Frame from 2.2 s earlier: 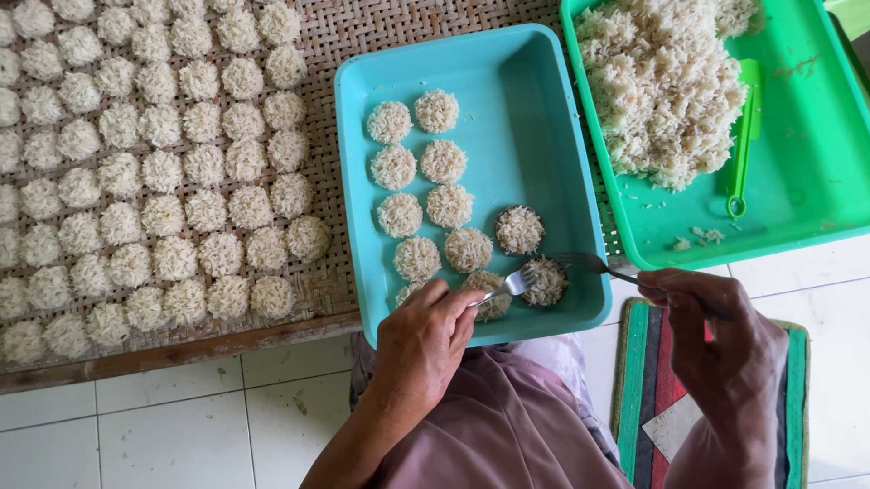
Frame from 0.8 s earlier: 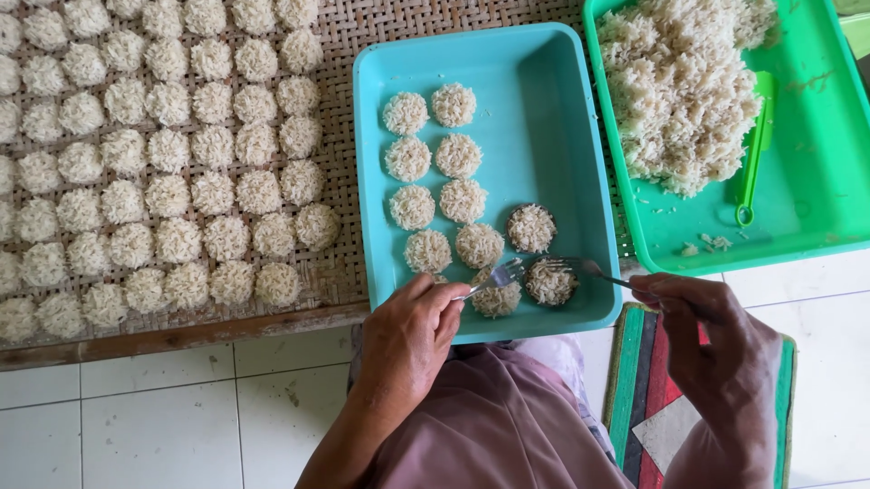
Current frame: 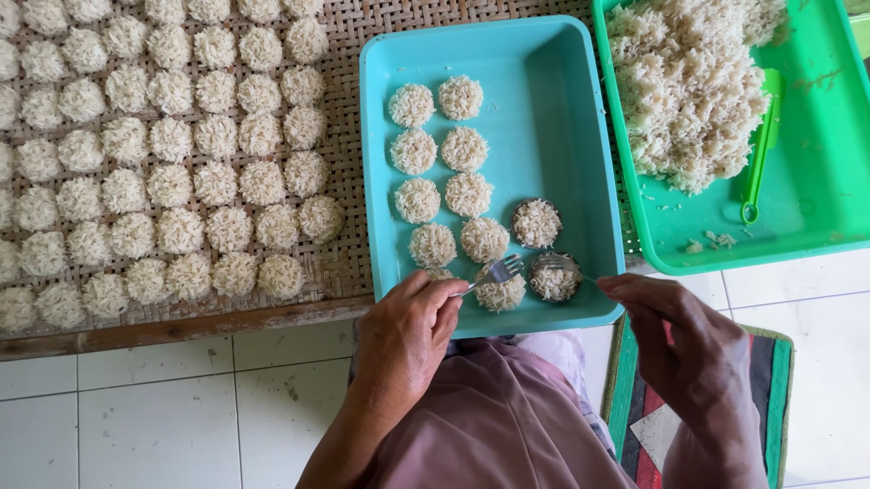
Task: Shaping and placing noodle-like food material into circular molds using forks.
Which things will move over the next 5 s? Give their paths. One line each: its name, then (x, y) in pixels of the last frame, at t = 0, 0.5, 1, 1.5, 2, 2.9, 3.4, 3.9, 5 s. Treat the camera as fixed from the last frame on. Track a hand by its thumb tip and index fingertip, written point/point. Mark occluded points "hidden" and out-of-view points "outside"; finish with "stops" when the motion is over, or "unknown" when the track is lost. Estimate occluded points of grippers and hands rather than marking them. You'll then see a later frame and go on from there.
metal fork: (473, 285) (473, 285) (495, 296) (506, 307) (498, 295) (501, 288) (493, 313) (506, 312) (517, 300)
metal fork: (598, 283) (603, 291) (629, 289) (618, 299) (649, 292) (637, 290) (634, 281) (623, 303) (646, 294)
left hand: (456, 303)/(458, 286) (456, 304)/(458, 286) (479, 308)/(485, 297) (484, 319)/(491, 307) (483, 309)/(490, 293) (485, 301)/(490, 286) (477, 321)/(482, 312) (486, 323)/(493, 312) (503, 311)/(508, 298)
right hand: (627, 303)/(621, 294) (647, 319)/(637, 301) (671, 311)/(673, 296) (656, 331)/(654, 305) (702, 314)/(701, 311) (679, 316)/(683, 309) (668, 302)/(675, 286) (671, 333)/(667, 309) (685, 322)/(685, 303)

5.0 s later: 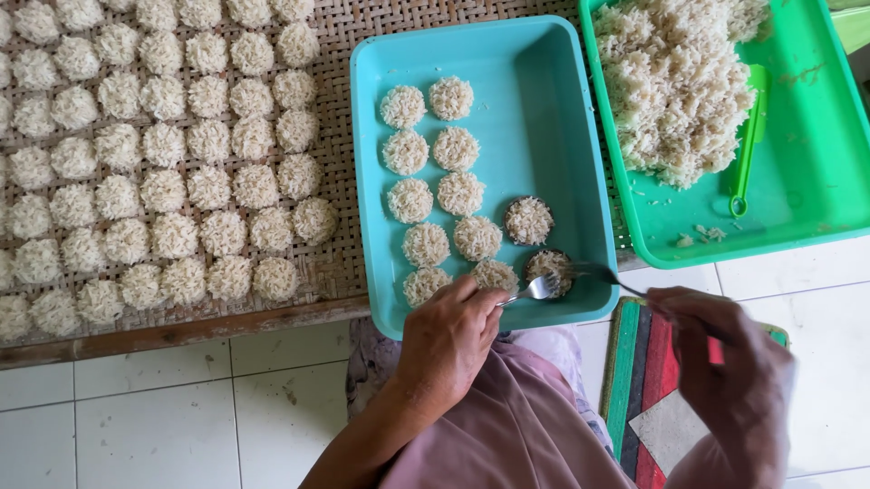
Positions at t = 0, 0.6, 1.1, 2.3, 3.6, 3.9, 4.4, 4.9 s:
metal fork: (508, 299) (503, 271) (401, 240) (400, 243) (403, 254) stops
metal fork: (633, 291) (466, 303) (393, 284) (391, 284) (394, 295) stops
metal ring mold: (527, 221) (527, 221) (524, 225) (557, 170) (532, 181) stops
left hand: (495, 310)/(500, 297) (473, 301)/(488, 292) (382, 264)/(400, 266) (379, 267)/(394, 261) (385, 275)/(404, 272) (387, 280)/(401, 275) (388, 277)/(402, 274) (387, 273)/(404, 270)
right hand: (671, 316)/(671, 298) (486, 384)/(459, 358) (519, 237)/(514, 199) (530, 204)/(528, 141) (607, 255)/(582, 238) (600, 268)/(582, 259) (583, 255)/(580, 263) (564, 261)/(574, 264)

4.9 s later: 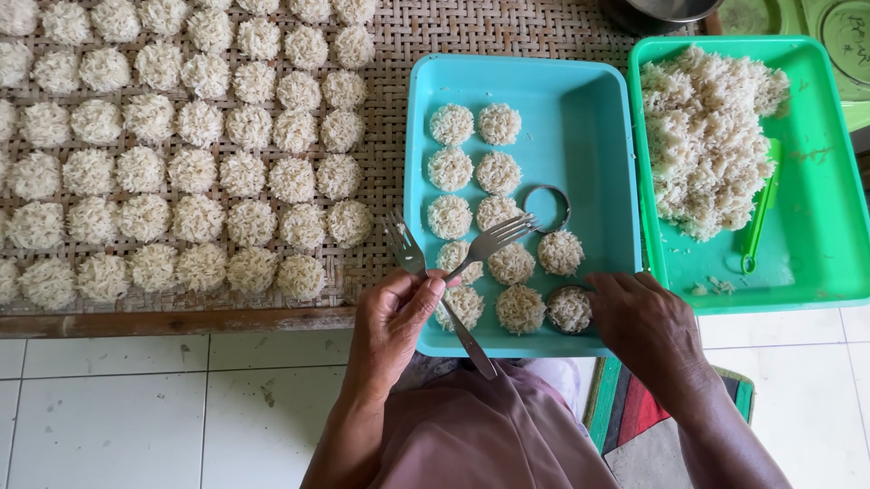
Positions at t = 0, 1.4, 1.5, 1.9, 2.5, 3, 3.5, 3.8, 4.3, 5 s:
metal fork: (459, 268) (448, 251) (448, 251) (447, 246) (434, 235) (452, 239) (625, 287) (751, 332) (738, 284) (700, 269)
metal fork: (446, 307) (433, 298) (433, 298) (431, 291) (420, 277) (438, 284) (603, 332) (717, 381) (739, 333) (711, 321)
metal ring mold: (570, 308) (546, 169) (543, 171) stops
green plastic spatula: (761, 206) (761, 206) (761, 206) (761, 206) (761, 206) (761, 206) (761, 206) (829, 236) outside (761, 237)
left hand: (440, 283)/(453, 282) (425, 273)/(443, 272) (427, 272)/(443, 270) (426, 268)/(443, 267) (415, 253)/(429, 258) (432, 260)/(439, 261) (601, 309)/(613, 315) (732, 355)/(721, 356) (730, 300)/(730, 314) (701, 286)/(705, 290)
right hand: (590, 292)/(596, 296) (574, 150)/(569, 151) (573, 151)/(567, 154) (619, 87)/(621, 88) (636, 20)/(635, 30) (747, 128)/(755, 122) outside (786, 273)/(821, 234) (859, 334)/(839, 288) (751, 262)/(751, 229)

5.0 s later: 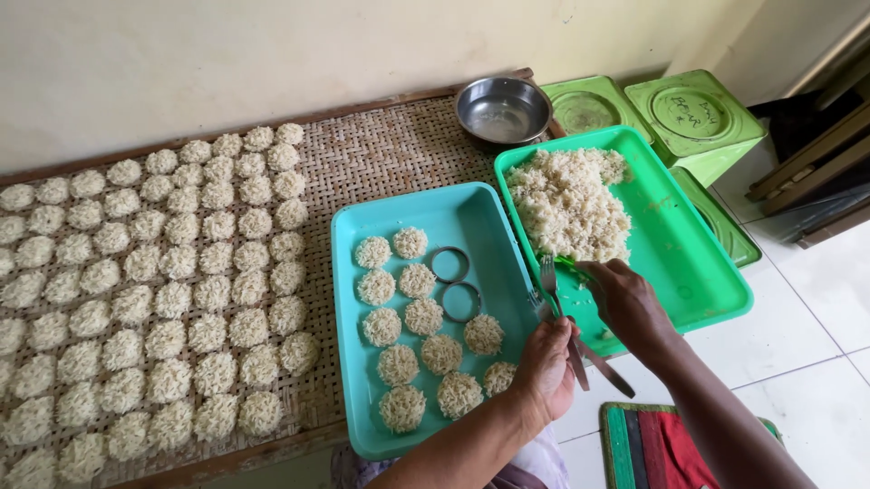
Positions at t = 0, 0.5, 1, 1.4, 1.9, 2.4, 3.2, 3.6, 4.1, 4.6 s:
metal fork: (557, 307) (558, 309) (552, 312) (443, 318) (369, 333) (352, 336) (360, 336) (362, 336) (363, 336) (335, 336)
metal fork: (582, 348) (579, 354) (568, 364) (457, 376) (388, 388) (372, 388) (377, 384) (378, 385) (378, 387) (356, 387)
green plastic spatula: (578, 270) (601, 221) (654, 229) (598, 264) stops
small clump of sticky rice: hidden hidden hidden hidden hidden hidden hidden (555, 209) (573, 212) (536, 228)
left hand: (563, 321)/(568, 323) (564, 324)/(569, 330) (555, 328)/(569, 327) (446, 349)/(465, 340) (374, 365)/(392, 356) (357, 367)/(379, 351) (365, 365)/(386, 347) (365, 365)/(388, 344) (365, 367)/(390, 339) (343, 365)/(361, 360)
right hand: (591, 291)/(578, 266) (625, 243)/(617, 219) (679, 240)/(669, 239) (606, 183)/(609, 183) (542, 182)/(551, 176) (567, 192)/(570, 188) (558, 172)/(569, 170) (576, 207)/(579, 195) (592, 221)/(592, 197) (567, 227)/(555, 207)

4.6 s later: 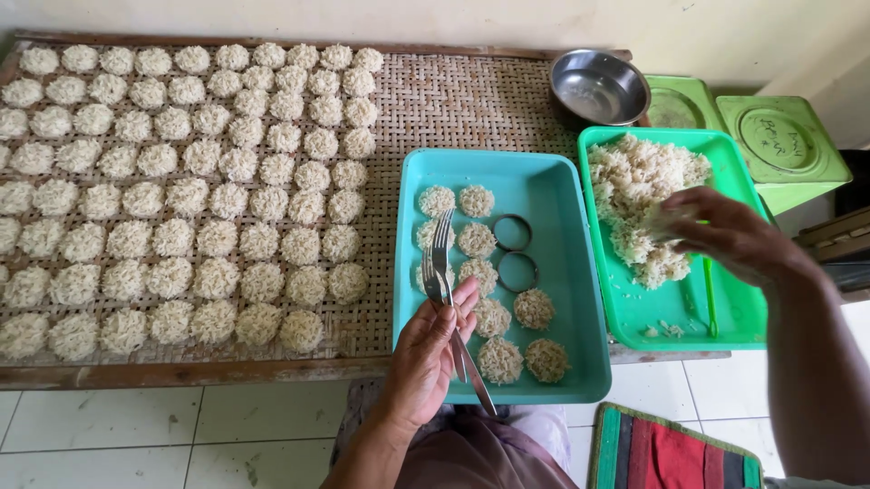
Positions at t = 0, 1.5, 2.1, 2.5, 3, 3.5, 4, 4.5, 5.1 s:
metal fork: (444, 284) (421, 289) (438, 290) (439, 290) (434, 289) (413, 290) (410, 292) stops
metal fork: (458, 340) (436, 345) (449, 344) (449, 345) (447, 342) (427, 343) stops
small clump of sticky rice: (663, 224) (524, 272) stops
small clump of sticky rice: hidden hidden (692, 217) (694, 223) (729, 211) (537, 223) (517, 227) stops
left hand: (449, 314)/(465, 313) (426, 325)/(445, 297) (442, 322)/(461, 296) (443, 323)/(462, 300) (438, 320)/(457, 298) (418, 322)/(437, 291) stops
right hand: (678, 232)/(664, 208) (630, 202)/(617, 192) (687, 220)/(680, 208) (684, 238)/(687, 210) (726, 213)/(731, 198) (540, 232)/(528, 208) (516, 234)/(512, 219) (537, 218)/(524, 198) (529, 216)/(520, 184)

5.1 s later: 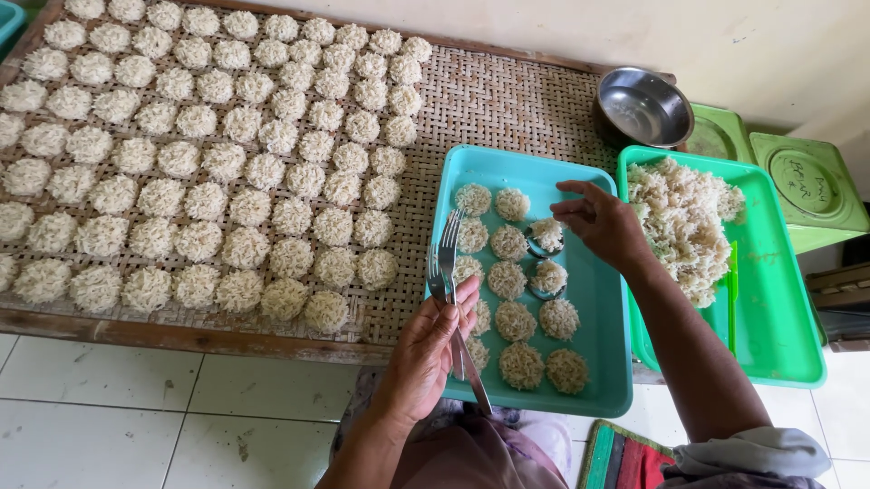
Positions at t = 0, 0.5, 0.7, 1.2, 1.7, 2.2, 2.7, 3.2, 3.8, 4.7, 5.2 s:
metal fork: (450, 285) (448, 285) (448, 285) (447, 286) (451, 286) (462, 291) (512, 240) (542, 281) stops
metal fork: (458, 338) (458, 338) (456, 337) (455, 335) (458, 334) (465, 333) (505, 283) (666, 309) (680, 305) (649, 295) (657, 294)
left hand: (453, 314)/(473, 287) (451, 315)/(470, 293) (451, 314)/(468, 291) (451, 313)/(470, 291) (453, 315)/(468, 319) (466, 318)/(473, 324) (512, 264)/(509, 269) (526, 294)/(521, 291) (530, 280)/(531, 273) (529, 289)/(532, 284) (531, 285)/(533, 277)
right hand: (565, 221)/(561, 188) (568, 221)/(558, 189) (576, 225)/(555, 190) (560, 224)/(550, 196) (568, 216)/(560, 216) (551, 228)/(547, 209) (527, 327)/(513, 311) (723, 338)/(725, 334) (698, 314)/(700, 308) (664, 307)/(659, 304) (675, 312)/(669, 308)

